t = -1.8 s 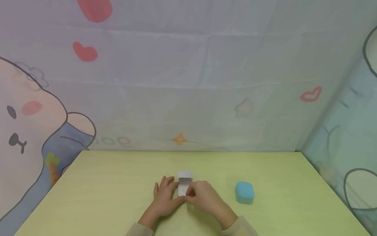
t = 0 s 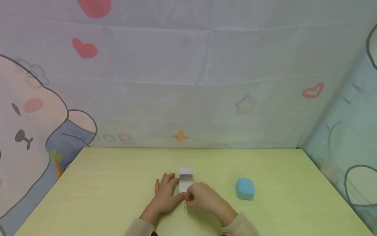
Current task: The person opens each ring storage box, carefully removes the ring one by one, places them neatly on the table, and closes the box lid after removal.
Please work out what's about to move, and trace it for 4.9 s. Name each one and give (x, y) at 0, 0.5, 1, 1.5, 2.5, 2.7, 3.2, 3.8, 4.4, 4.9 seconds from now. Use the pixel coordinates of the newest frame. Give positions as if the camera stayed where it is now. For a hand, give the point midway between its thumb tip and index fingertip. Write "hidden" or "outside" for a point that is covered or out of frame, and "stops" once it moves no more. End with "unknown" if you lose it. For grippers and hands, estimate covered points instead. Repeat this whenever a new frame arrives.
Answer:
thin metal ring: (186, 205) (186, 208) (186, 211) (186, 214) (186, 218) (186, 218) (187, 219) (187, 221) (187, 223) (187, 224)
right hand: (186, 198) (187, 200) (187, 203) (187, 207) (187, 210) (188, 210) (189, 210) (188, 213) stops

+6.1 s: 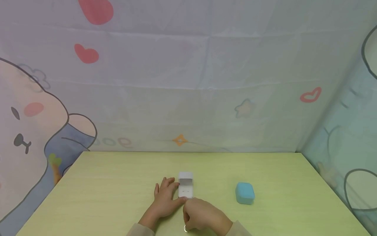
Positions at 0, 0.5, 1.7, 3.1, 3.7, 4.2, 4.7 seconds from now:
right hand: (187, 221) (187, 220) (183, 211) (182, 196) (183, 192) (183, 185) (185, 180)

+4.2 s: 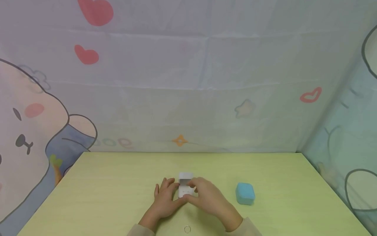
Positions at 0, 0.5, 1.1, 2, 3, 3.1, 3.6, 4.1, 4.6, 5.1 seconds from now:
right hand: (184, 186) (186, 181) (188, 174) (189, 172) stops

